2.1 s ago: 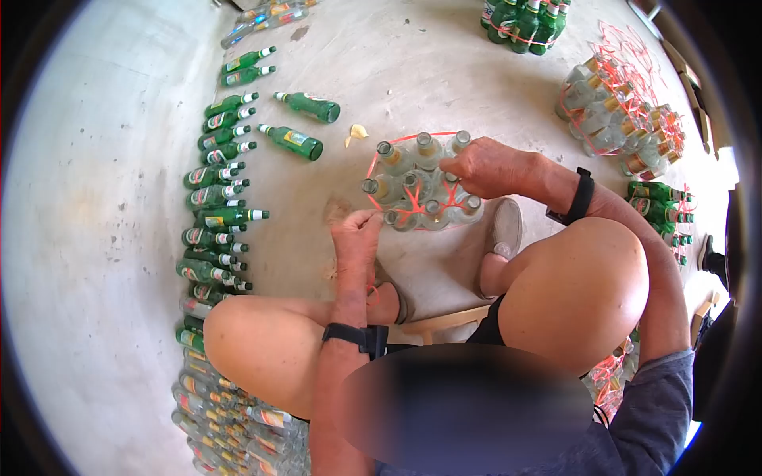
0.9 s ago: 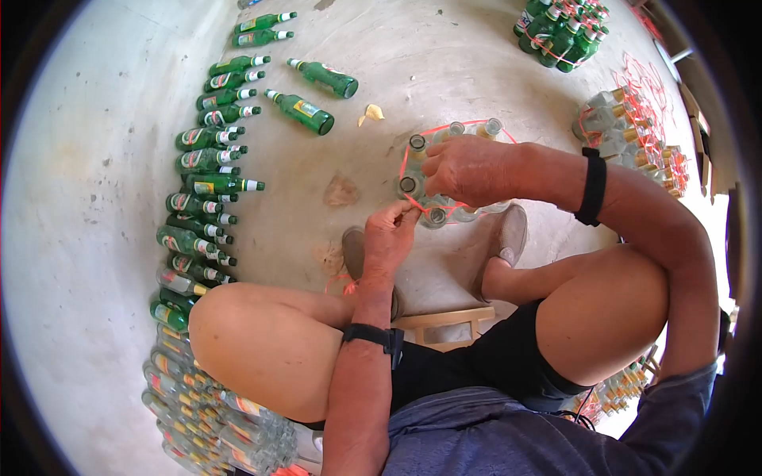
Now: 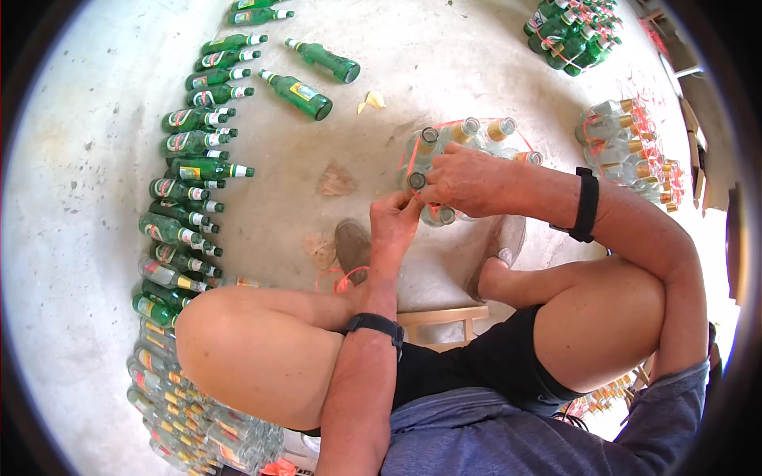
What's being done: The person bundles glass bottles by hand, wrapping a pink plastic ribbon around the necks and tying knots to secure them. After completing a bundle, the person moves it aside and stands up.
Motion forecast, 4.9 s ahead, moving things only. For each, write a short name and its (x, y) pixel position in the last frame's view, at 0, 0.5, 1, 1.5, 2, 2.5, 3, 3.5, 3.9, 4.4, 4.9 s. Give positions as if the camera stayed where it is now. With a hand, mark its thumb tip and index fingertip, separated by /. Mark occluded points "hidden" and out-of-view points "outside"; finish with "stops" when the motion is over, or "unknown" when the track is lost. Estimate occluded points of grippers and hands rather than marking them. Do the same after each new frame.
pink plastic ribbon: (425, 200) (428, 200) (430, 201) (436, 202) (441, 199) (439, 198) (438, 198) (436, 199) (433, 198) (430, 197) (426, 197)
left hand: (425, 195)/(418, 211) (430, 191)/(426, 207) (432, 193)/(434, 203) (428, 196)/(432, 209) (429, 197)/(434, 210) (429, 200)/(435, 201) (426, 198)/(431, 203) (415, 206)/(414, 219) (409, 205)/(406, 222) (400, 202)/(396, 218) (401, 204)/(398, 217)
right hand: (451, 201)/(439, 202) (444, 197)/(449, 196) (449, 194)/(461, 190) (466, 180)/(479, 173) (472, 164)/(474, 160) (468, 154)/(467, 156) (460, 153)/(457, 155) (470, 156)/(461, 161) (465, 179)/(472, 169) (466, 179)/(474, 171) (477, 201)/(451, 172)

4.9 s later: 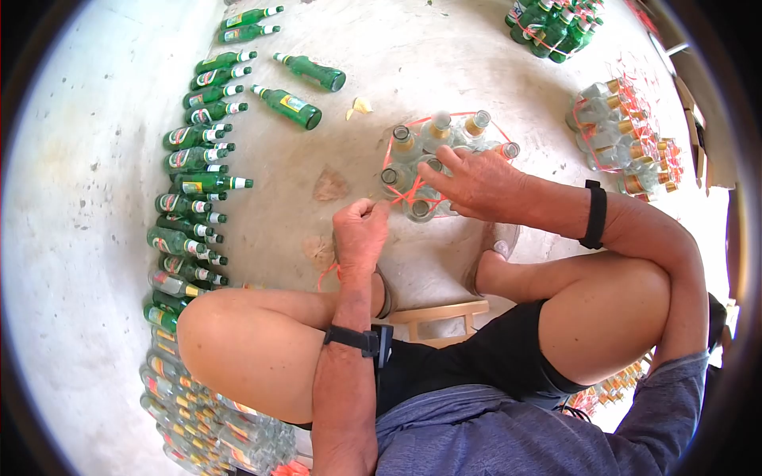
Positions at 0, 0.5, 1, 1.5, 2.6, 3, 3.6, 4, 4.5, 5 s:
bundle of clear glass bottles: (444, 165) (448, 163) (461, 165) (471, 166) (481, 153) (485, 157) (482, 156) (479, 157) stops
pink plastic ribbon: (408, 195) (412, 195) (447, 211) (459, 214) (461, 197) (454, 194) (454, 202) (453, 202) (448, 201) (439, 202)
left hand: (385, 203)/(383, 217) (391, 207)/(389, 223) (430, 224)/(425, 238) (442, 229)/(434, 240) (455, 190)/(449, 198) (453, 183)/(443, 188) (439, 185)/(432, 185) (435, 185)/(428, 183) (424, 191)/(416, 191) (418, 199)/(411, 200)
right hand: (457, 195)/(426, 168) (463, 191)/(437, 169) (490, 190)/(463, 178) (503, 186)/(470, 185) (482, 235)/(466, 216) (483, 235)/(468, 215) (483, 229)/(479, 213) (484, 231)/(482, 213) (484, 230)/(480, 210) (484, 229)/(488, 209)

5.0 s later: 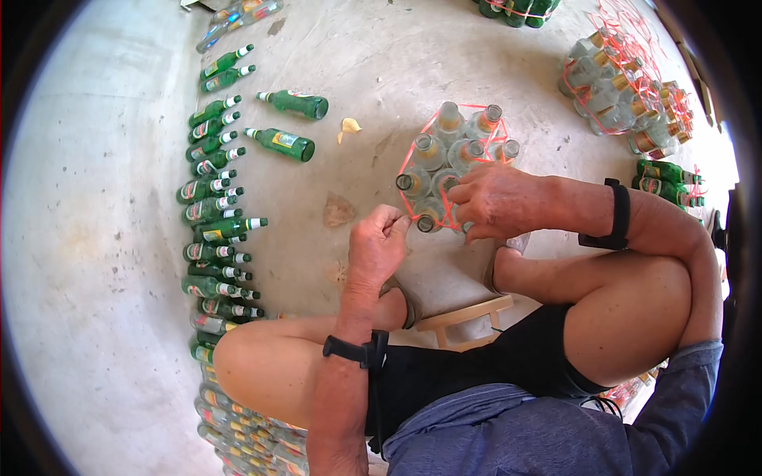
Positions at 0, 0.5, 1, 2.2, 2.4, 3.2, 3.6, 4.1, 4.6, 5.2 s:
bundle of clear glass bottles: (455, 167) (450, 170) (449, 171) (446, 171) (447, 171) (445, 174) stops
pink plastic ribbon: (429, 219) (421, 216) (415, 212) (414, 207) (415, 207) (422, 206) (423, 204) (423, 203) (422, 203) (413, 208)
left hand: (407, 220)/(401, 223) (401, 217)/(400, 215) (411, 206)/(411, 205) (421, 199)/(416, 210) (425, 198)/(421, 206) (419, 201)/(419, 204) (419, 201)/(422, 200) (414, 206)/(415, 206) (395, 211)/(395, 217) (380, 213)/(380, 216)
right hand: (475, 240)/(477, 218) (473, 238)/(476, 217) (437, 205)/(439, 203) (431, 211)/(428, 210) (430, 210)/(431, 209) (448, 181)/(465, 179) (454, 182)/(463, 182) (455, 170)/(459, 169) (468, 169)/(461, 170) (450, 207)/(448, 199)

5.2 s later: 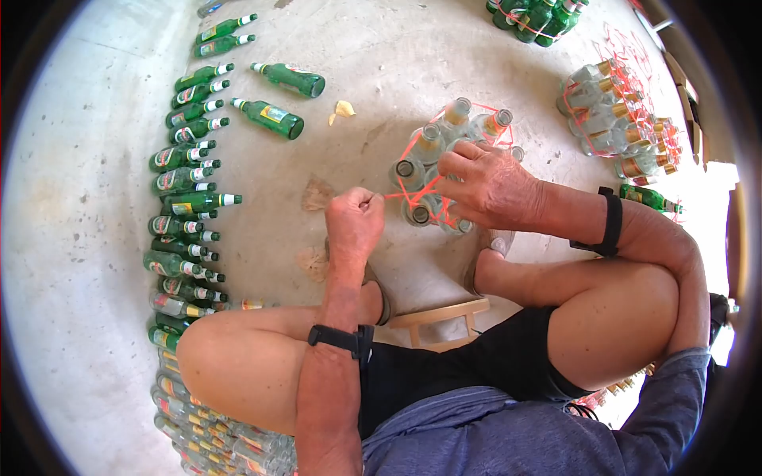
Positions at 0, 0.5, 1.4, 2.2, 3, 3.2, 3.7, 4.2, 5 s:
bundle of clear glass bottles: (452, 165) (453, 166) (457, 154) (464, 152) (465, 152) (463, 152) (462, 151) (464, 148) (467, 145)
pink plastic ribbon: (414, 195) (415, 195) (433, 201) (441, 206) (440, 205) (439, 204) (437, 204) (449, 194) (442, 192)
left hand: (376, 198)/(374, 202) (375, 199)/(374, 204) (402, 214)/(399, 223) (408, 218)/(404, 224) (409, 217)/(406, 228) (404, 217)/(404, 228) (399, 218)/(400, 229) (444, 172)/(441, 185) (430, 159)/(422, 165)
right hand: (456, 199)/(457, 190) (476, 240)/(456, 202) (502, 203)/(487, 192) (509, 200)/(495, 188) (475, 225)/(461, 188) (469, 220)/(461, 188) (470, 218)/(464, 184) stops

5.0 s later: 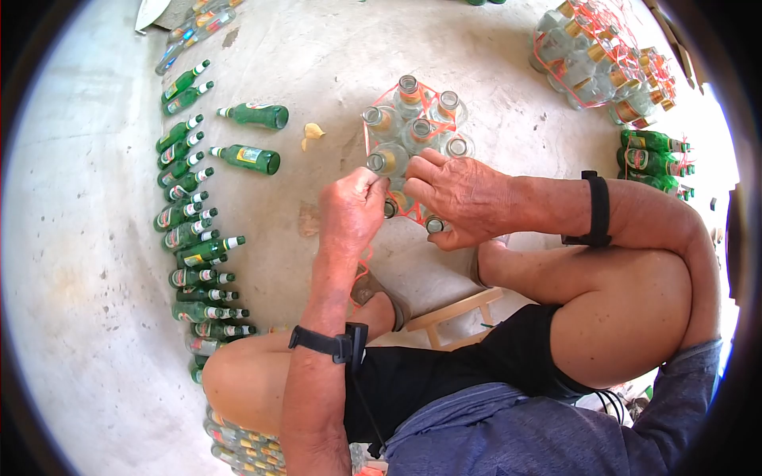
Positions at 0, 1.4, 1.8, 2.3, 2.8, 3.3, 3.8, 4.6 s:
pink plastic ribbon: (405, 207) (381, 194) (382, 190) (388, 190) (392, 194) stops
left hand: (384, 177)/(379, 185) (375, 191)/(375, 192) (382, 183)/(385, 187) (386, 177)/(387, 183) (393, 177)/(392, 185) (392, 173)/(395, 185) (385, 178)/(391, 193) (384, 188)/(391, 189)
right hand: (443, 230)/(426, 191) (416, 204)/(395, 191) (412, 190)/(377, 198) (407, 194)/(402, 189) (404, 192)/(404, 187) (411, 177)/(423, 173) (425, 184)/(439, 174) (439, 156)/(440, 157)

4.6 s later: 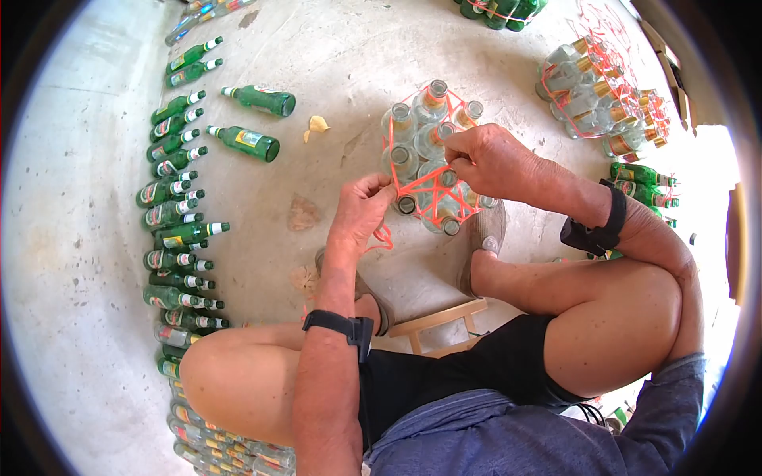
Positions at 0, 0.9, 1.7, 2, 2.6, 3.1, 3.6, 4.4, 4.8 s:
left hand: (397, 185)/(402, 187) (375, 185)/(373, 189) (354, 183)/(354, 199) (350, 164)/(357, 173) (361, 149)/(363, 163) (355, 145)/(363, 167) (366, 142)/(372, 163) (372, 139)/(371, 161) (385, 136)/(385, 160)
right hand: (459, 159)/(459, 161) (454, 182)/(454, 168) (453, 185)/(460, 170) (452, 189)/(462, 169) (463, 176)/(456, 147) (475, 172)/(470, 136) (470, 183)/(464, 145) (469, 184)/(464, 149) (464, 183)/(460, 161)

